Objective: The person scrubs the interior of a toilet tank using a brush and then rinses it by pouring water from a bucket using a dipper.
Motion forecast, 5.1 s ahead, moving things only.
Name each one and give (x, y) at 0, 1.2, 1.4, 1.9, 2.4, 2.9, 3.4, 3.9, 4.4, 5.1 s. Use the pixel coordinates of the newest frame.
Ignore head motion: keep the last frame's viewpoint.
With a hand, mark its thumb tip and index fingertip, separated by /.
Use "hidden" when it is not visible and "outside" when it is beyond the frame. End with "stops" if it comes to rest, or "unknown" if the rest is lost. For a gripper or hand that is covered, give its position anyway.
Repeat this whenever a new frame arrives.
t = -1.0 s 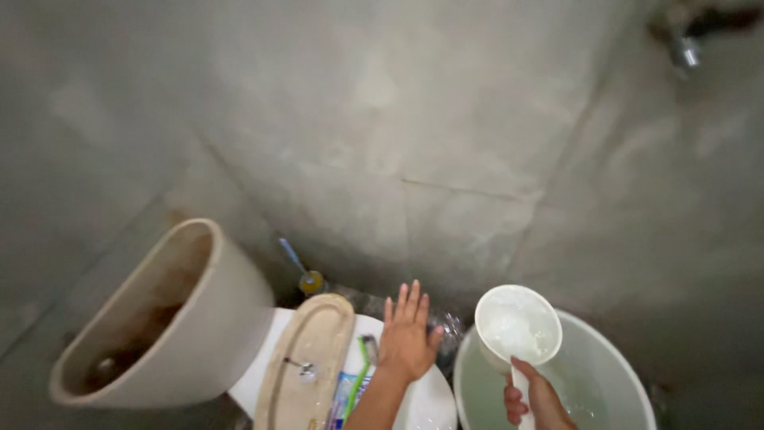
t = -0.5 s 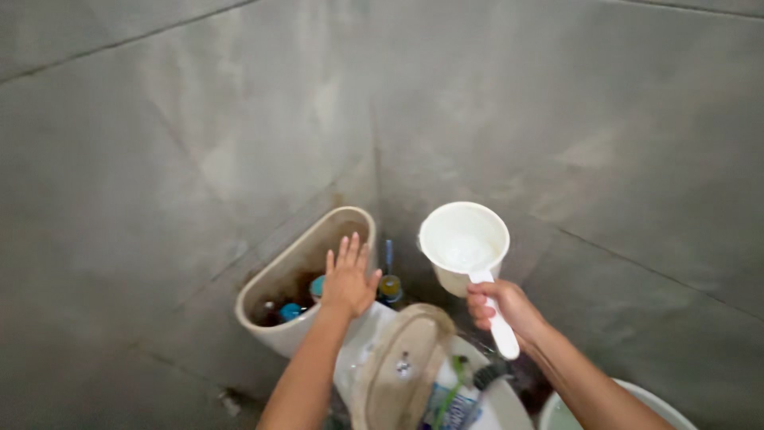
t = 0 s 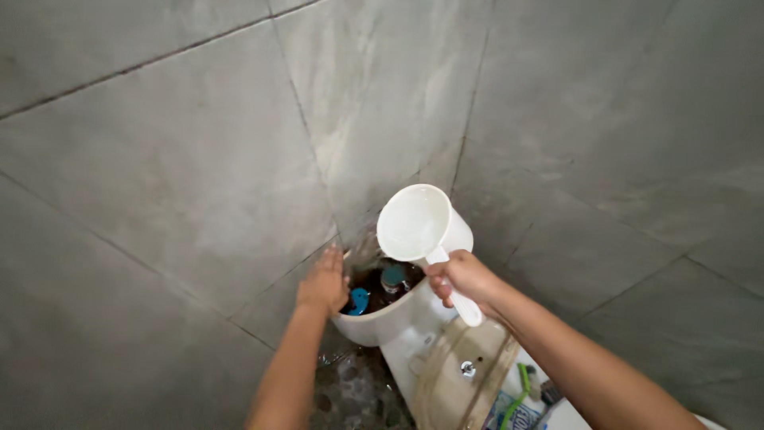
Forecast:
white plastic water dipper: (425, 233) (406, 221) (402, 213) (392, 194) (473, 205) outside outside outside outside (648, 317)
left hand: (345, 280)/(336, 251) (357, 274)/(357, 271) (361, 270)/(360, 270) (366, 266)/(362, 266) (372, 271)/(366, 263) (582, 354)/(573, 325) outside outside outside (542, 314)/(537, 281)
right hand: (428, 270)/(436, 275) (407, 271)/(426, 265) (404, 268)/(425, 254) (405, 269)/(419, 252) (480, 289)/(494, 268) outside outside outside outside (644, 368)/(641, 373)

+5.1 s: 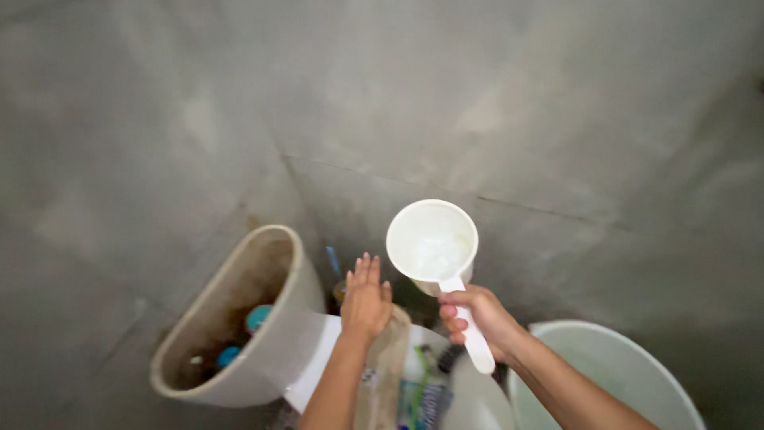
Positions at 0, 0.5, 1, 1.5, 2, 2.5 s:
white plastic water dipper: (434, 251) (263, 227) (277, 198) (281, 195) (182, 218) (348, 233)
left hand: (385, 284)/(373, 258) (255, 269)/(242, 263) (267, 254)/(275, 243) (292, 260)/(297, 254) (243, 305)/(245, 303) (228, 296)/(229, 308)
right hand: (445, 293)/(446, 299) (274, 273)/(285, 275) (281, 238)/(299, 231) (302, 246)/(314, 226) (241, 286)/(246, 267) (357, 276)/(364, 271)

